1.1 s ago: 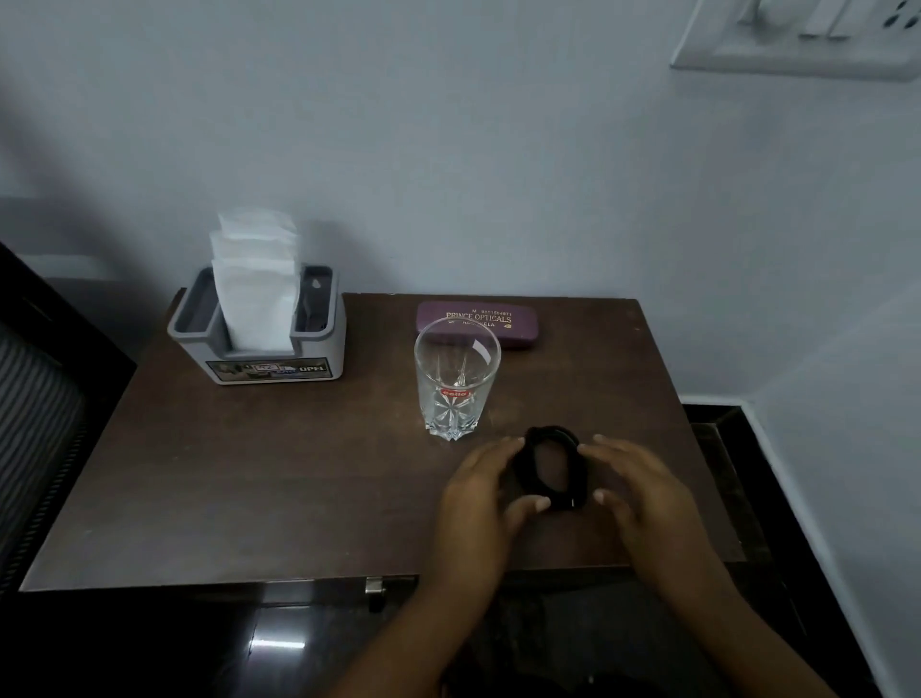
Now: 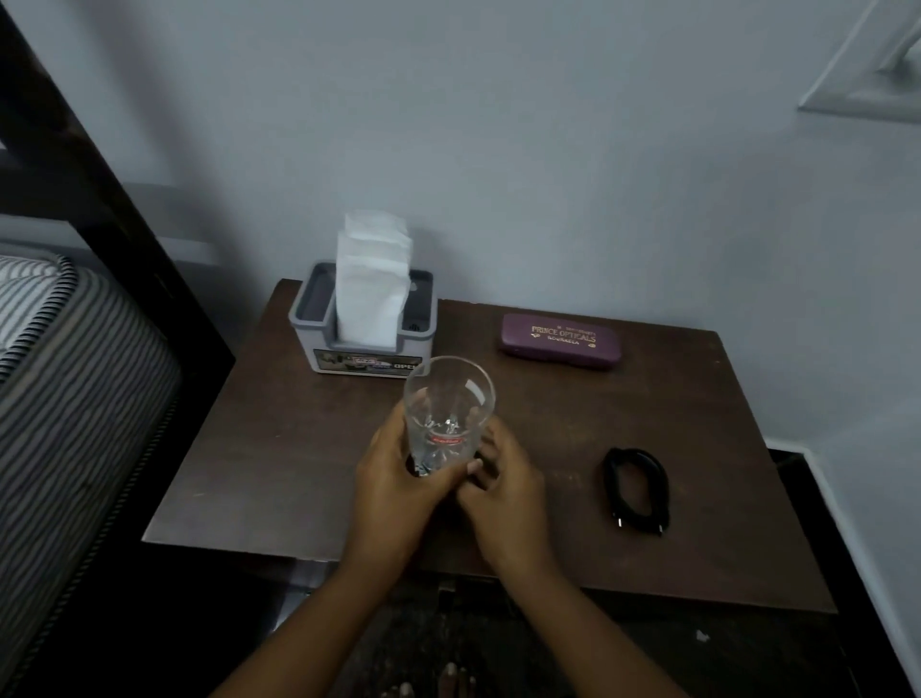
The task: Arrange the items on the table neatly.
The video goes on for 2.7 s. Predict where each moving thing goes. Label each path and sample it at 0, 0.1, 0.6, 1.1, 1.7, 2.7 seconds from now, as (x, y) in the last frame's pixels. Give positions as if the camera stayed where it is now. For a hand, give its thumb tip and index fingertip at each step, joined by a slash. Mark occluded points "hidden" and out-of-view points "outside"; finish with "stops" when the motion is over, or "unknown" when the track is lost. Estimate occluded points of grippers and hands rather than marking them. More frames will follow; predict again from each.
clear drinking glass: (446, 416) (408, 423) (336, 419) stops
coiled black cable: (636, 489) (636, 489) (636, 489) (636, 489) (636, 489) (570, 484)
purple eyeglass case: (560, 341) (560, 341) (560, 341) (560, 341) (541, 347) (540, 348)
left hand: (467, 468)/(439, 399) (432, 473)/(401, 404) (377, 486)/(328, 418) (492, 395)/(497, 356) (476, 377)/(473, 328) (544, 479)/(527, 448)
right hand: (455, 486)/(459, 414) (420, 488)/(422, 416) (363, 488)/(386, 408) (626, 367)/(641, 351) (594, 351)/(600, 341) (586, 502)/(591, 464)

